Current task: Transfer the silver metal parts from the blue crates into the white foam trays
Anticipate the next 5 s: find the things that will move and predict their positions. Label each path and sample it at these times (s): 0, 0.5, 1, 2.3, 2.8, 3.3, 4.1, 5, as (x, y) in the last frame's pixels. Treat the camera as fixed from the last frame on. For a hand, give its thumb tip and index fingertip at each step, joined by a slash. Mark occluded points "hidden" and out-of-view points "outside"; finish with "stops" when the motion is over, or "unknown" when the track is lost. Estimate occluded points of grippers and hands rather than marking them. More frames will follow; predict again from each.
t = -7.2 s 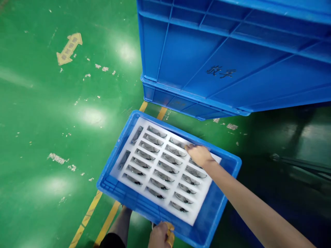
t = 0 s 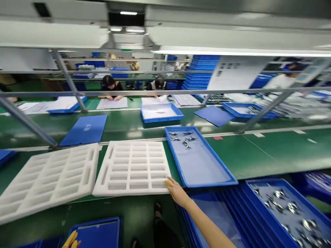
white foam tray: (134, 167) (144, 166) stops
shallow blue crate with liner: (198, 156) (198, 156) hidden (205, 175) stops
silver metal part: (175, 139) (175, 139) (175, 139) (150, 187) (149, 188) (149, 188) (142, 188) (143, 188)
silver metal part: (190, 138) (190, 138) (190, 138) (167, 189) (164, 189) (164, 190) hidden (165, 188)
right hand: (171, 192)/(164, 190) (200, 172)/(199, 170) unknown

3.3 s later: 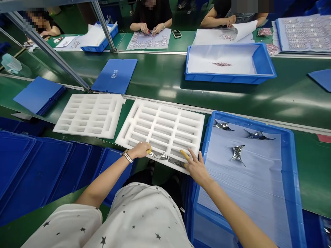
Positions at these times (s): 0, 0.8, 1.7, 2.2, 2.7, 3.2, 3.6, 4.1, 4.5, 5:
silver metal part: (160, 156) (153, 154) stops
silver metal part: (223, 125) (223, 125) (223, 125) (223, 125) (226, 124) (188, 121) (155, 135) stops
silver metal part: (237, 154) (237, 154) (237, 154) (237, 154) (248, 149) (242, 148) (181, 158) (181, 154) stops
left hand: (148, 151)/(147, 154) (146, 142)/(148, 143) (145, 141)/(147, 141) (204, 126)/(206, 126) (222, 123)/(219, 124) (185, 125)/(184, 127) (150, 140)/(151, 142) stops
right hand: (189, 165)/(185, 168) (166, 156)/(163, 159) (164, 158)/(162, 156) (257, 150)/(247, 145) (268, 155)/(262, 156) (252, 164)/(249, 158) (196, 159)/(188, 159) (193, 159)/(189, 159) (192, 156)/(190, 158) (190, 158)/(189, 159)

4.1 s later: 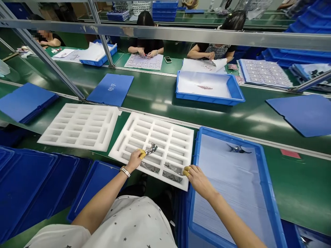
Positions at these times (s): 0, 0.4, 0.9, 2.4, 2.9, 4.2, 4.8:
silver metal part: (152, 149) (152, 149) (152, 149) (151, 159) stops
silver metal part: (238, 149) (238, 149) (238, 149) (238, 149) (238, 149) (214, 157) (174, 160)
left hand: (144, 154)/(146, 154) (144, 154)/(146, 155) (145, 155)/(146, 156) (137, 155)/(140, 149) stops
right hand: (187, 173)/(183, 173) (186, 170)/(184, 172) (183, 172)/(182, 173) (163, 161)/(160, 163) (157, 163)/(156, 163) (233, 170)/(225, 168) (187, 161)/(184, 165)

